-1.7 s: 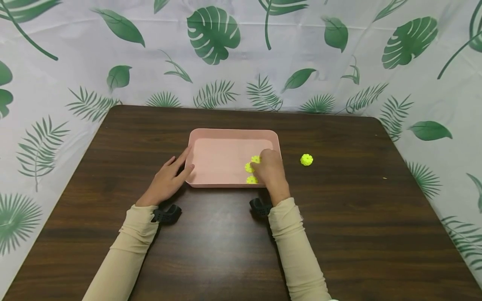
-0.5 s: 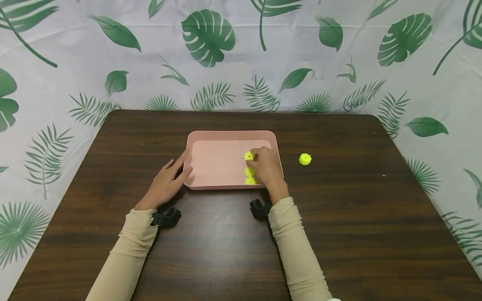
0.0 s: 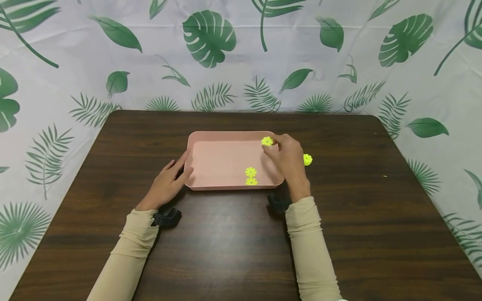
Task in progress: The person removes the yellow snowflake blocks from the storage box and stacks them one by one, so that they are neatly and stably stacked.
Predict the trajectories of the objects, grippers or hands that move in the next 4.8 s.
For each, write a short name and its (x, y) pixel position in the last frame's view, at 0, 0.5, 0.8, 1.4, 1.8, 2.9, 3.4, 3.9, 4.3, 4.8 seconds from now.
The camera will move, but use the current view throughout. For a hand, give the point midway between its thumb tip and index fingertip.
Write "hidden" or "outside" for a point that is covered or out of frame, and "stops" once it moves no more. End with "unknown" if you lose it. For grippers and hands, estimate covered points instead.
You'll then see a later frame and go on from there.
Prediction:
yellow snowflake block: (267, 141) (311, 155) (307, 156) stops
yellow snowflake block: (251, 172) (251, 172) (251, 172) (251, 172) (251, 172) (249, 170) (243, 169) (242, 168) (241, 166) (242, 161)
right hand: (270, 145) (313, 155) (309, 157) (309, 158) (310, 158) (252, 171) (244, 171) (242, 169) (241, 167) (243, 165)

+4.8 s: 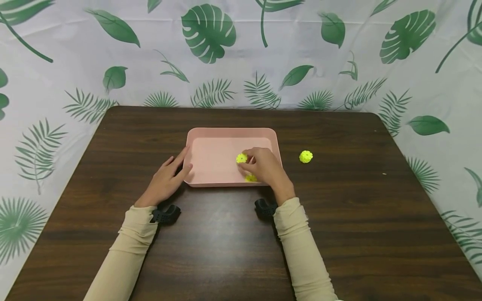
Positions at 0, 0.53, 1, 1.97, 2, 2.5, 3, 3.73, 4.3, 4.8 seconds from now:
yellow snowflake block: (242, 158) (296, 144) (309, 152) stops
yellow snowflake block: (251, 178) (251, 178) (251, 178) (251, 178) (251, 178) (251, 178) (251, 178) (248, 173) (247, 168) (244, 167)
right hand: (243, 162) (296, 146) (311, 153) (309, 154) (309, 154) (305, 145) (253, 163) (248, 173) (247, 171) (244, 169)

